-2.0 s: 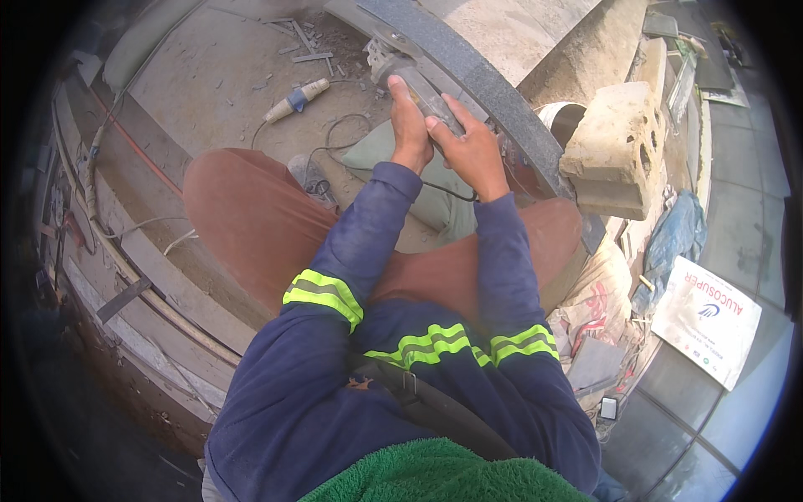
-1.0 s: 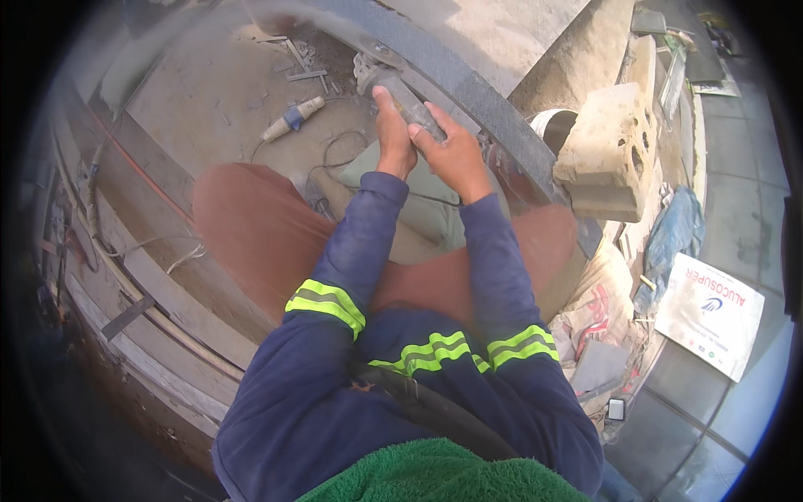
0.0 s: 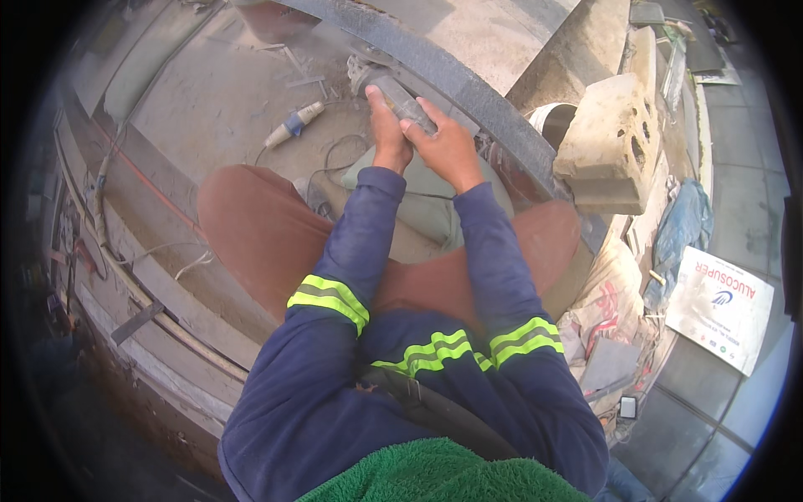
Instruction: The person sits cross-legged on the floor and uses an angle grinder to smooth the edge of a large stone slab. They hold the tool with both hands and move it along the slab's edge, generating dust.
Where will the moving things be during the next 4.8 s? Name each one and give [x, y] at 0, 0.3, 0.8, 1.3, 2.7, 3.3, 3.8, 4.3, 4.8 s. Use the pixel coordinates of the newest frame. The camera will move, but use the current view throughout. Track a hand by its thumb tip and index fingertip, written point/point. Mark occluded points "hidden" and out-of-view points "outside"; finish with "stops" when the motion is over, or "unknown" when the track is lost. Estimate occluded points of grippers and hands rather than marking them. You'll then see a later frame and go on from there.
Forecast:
gray angle grinder: [389, 90] [394, 93] [394, 90] [398, 95] [411, 106] [415, 110] [409, 105] [403, 97] [405, 100]
left hand: [367, 87]/[399, 82] [372, 91]/[405, 86] [372, 87]/[407, 83] [376, 92]/[411, 87] [389, 104]/[421, 98] [395, 109]/[430, 105] [389, 104]/[424, 100] [381, 93]/[413, 90] [384, 96]/[415, 92]
right hand: [403, 126]/[424, 102] [408, 130]/[428, 105] [407, 127]/[429, 102] [413, 133]/[433, 107] [428, 147]/[446, 120] [434, 154]/[449, 129] [426, 147]/[444, 123] [416, 135]/[435, 113] [419, 139]/[438, 115]

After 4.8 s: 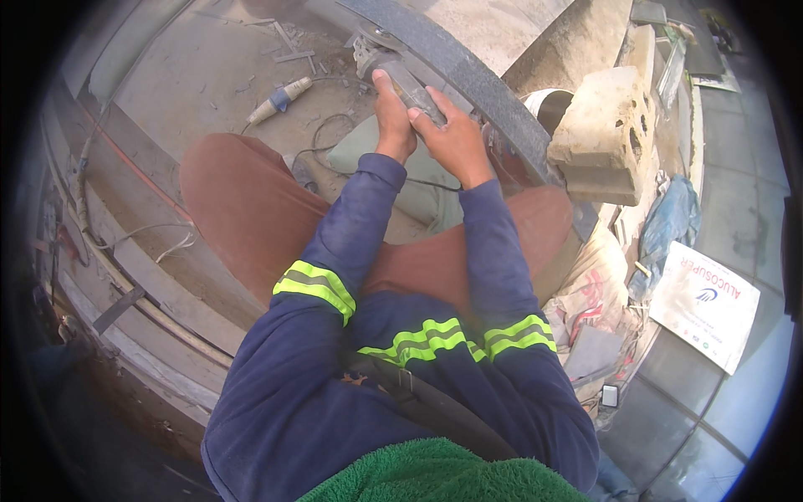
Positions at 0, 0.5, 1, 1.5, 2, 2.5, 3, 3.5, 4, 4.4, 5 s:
gray angle grinder: [397, 75] [403, 84] [408, 90] [414, 94] [415, 95] [405, 86] [401, 81] [405, 87] [411, 92] stops
left hand: [375, 71]/[407, 68] [381, 79]/[415, 75] [384, 82]/[420, 78] [390, 87]/[425, 83] [391, 90]/[428, 89] [384, 83]/[419, 83] [380, 74]/[414, 74] [383, 79]/[419, 78] [388, 86]/[424, 85] stops
right hand: [410, 115]/[430, 92] [417, 125]/[438, 99] [423, 129]/[443, 102] [429, 135]/[447, 112] [430, 137]/[449, 110] [421, 129]/[442, 106] [414, 119]/[437, 96] [420, 125]/[441, 103] [426, 134]/[446, 111] stops

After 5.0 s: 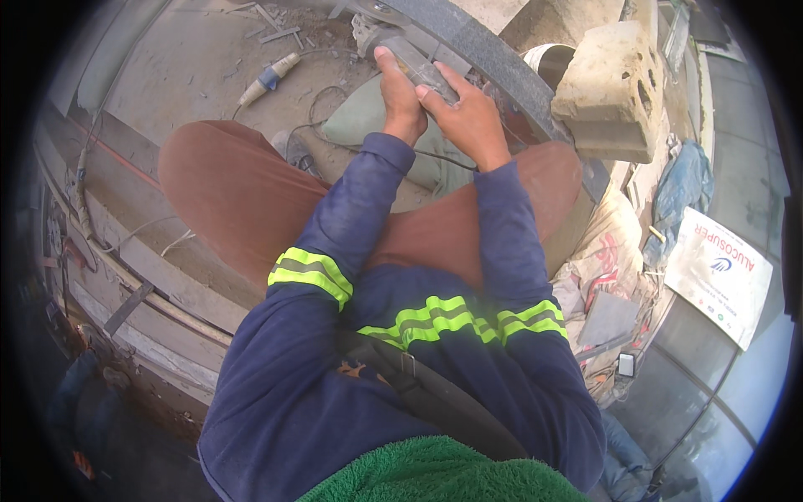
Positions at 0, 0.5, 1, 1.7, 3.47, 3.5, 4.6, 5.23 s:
gray angle grinder: [401, 54] [407, 58] [408, 61] [400, 49] [409, 62] [410, 61] [416, 64] [417, 66]
left hand: [375, 49]/[416, 44] [381, 56]/[422, 52] [382, 57]/[422, 55] [377, 47]/[414, 44] [384, 58]/[420, 56] [384, 58]/[422, 57] [390, 59]/[429, 61] [392, 61]/[429, 60]
right hand: [418, 93]/[441, 67] [425, 99]/[446, 72] [427, 103]/[446, 79] [417, 90]/[438, 67] [428, 102]/[448, 79] [429, 103]/[449, 80] [436, 105]/[453, 83] [437, 106]/[455, 82]

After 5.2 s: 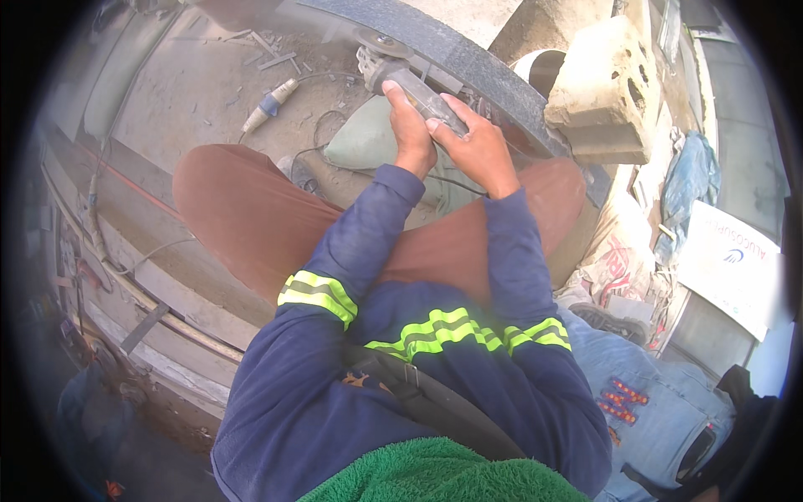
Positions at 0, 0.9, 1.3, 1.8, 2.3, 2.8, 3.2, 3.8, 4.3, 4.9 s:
gray angle grinder: [408, 87] [410, 85] [406, 83] [413, 91] [411, 89] [411, 88] [414, 90] [423, 98] [424, 97] [417, 85]
left hand: [383, 83]/[420, 79] [383, 84]/[423, 82] [381, 80]/[420, 77] [388, 88]/[426, 86] [386, 86]/[421, 82] [386, 83]/[422, 78] [389, 86]/[423, 80] [397, 93]/[434, 89] [396, 94]/[434, 92] [390, 86]/[424, 82]
right hand: [429, 126]/[446, 100] [430, 127]/[447, 101] [425, 121]/[443, 94] [433, 132]/[450, 105] [432, 130]/[449, 102] [428, 125]/[447, 99] [432, 128]/[451, 101] [443, 140]/[460, 113] [443, 140]/[459, 111] [433, 128]/[451, 102]

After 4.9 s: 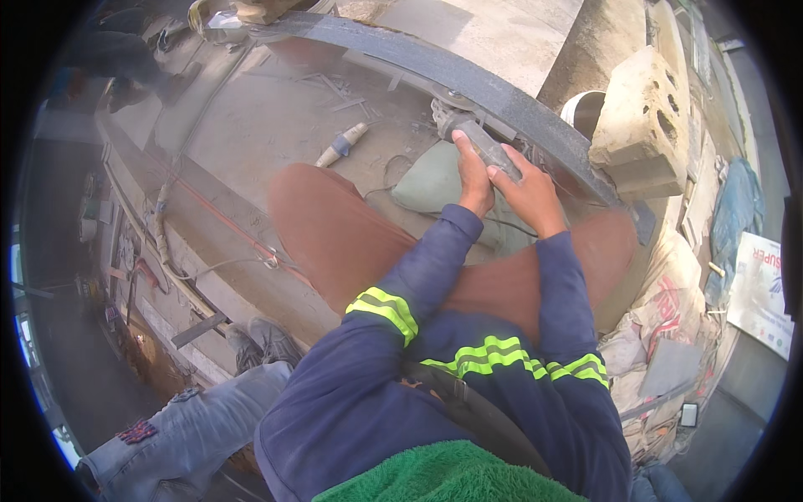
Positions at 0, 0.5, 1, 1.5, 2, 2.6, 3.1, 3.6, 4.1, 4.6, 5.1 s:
gray angle grinder: [474, 133] [479, 142] [482, 148] [483, 144] [482, 140] [486, 148] [490, 151] [490, 151] [485, 143] [489, 150] [493, 155]
left hand: [450, 133]/[480, 130] [455, 139]/[486, 134] [459, 143]/[488, 136] [459, 142]/[490, 139] [459, 139]/[489, 137] [462, 144]/[494, 140] [466, 147]/[498, 145] [466, 146]/[498, 145] [462, 139]/[493, 138] [467, 146]/[498, 144] [470, 150]/[501, 145]
right hand: [490, 172]/[505, 148] [497, 181]/[510, 156] [501, 186]/[514, 160] [502, 185]/[515, 161] [498, 179]/[513, 151] [502, 187]/[516, 163] [508, 192]/[521, 166] [508, 191]/[522, 165] [502, 181]/[516, 157] [507, 189]/[521, 164] [511, 195]/[525, 168]

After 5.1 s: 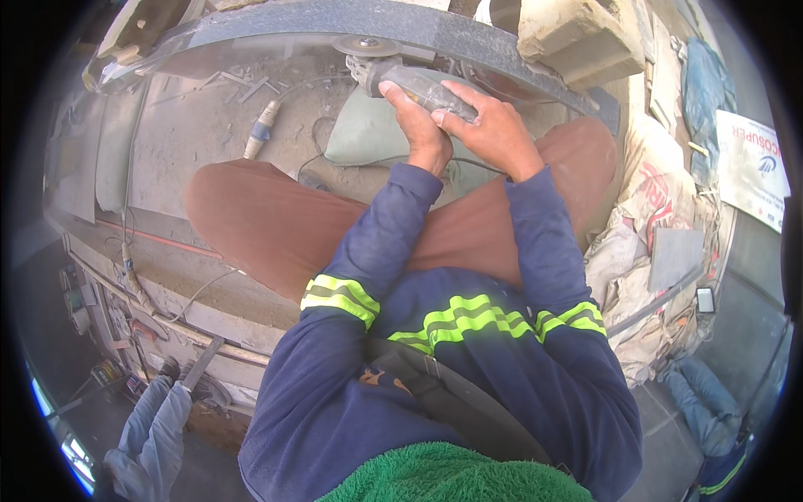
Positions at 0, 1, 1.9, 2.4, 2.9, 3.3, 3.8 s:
gray angle grinder: [406, 83] [402, 76] [370, 69] [371, 71] [381, 71] [384, 72] [390, 74]
left hand: [379, 86]/[415, 69] [375, 79]/[411, 65] [343, 75]/[383, 55] [344, 76]/[382, 54] [354, 77]/[392, 56] [356, 77]/[394, 58] [360, 79]/[400, 60]
right hand: [437, 119]/[448, 85] [428, 109]/[441, 76] [396, 100]/[410, 67] [398, 102]/[412, 68] [407, 104]/[421, 69] [411, 105]/[425, 72] [416, 107]/[430, 74]

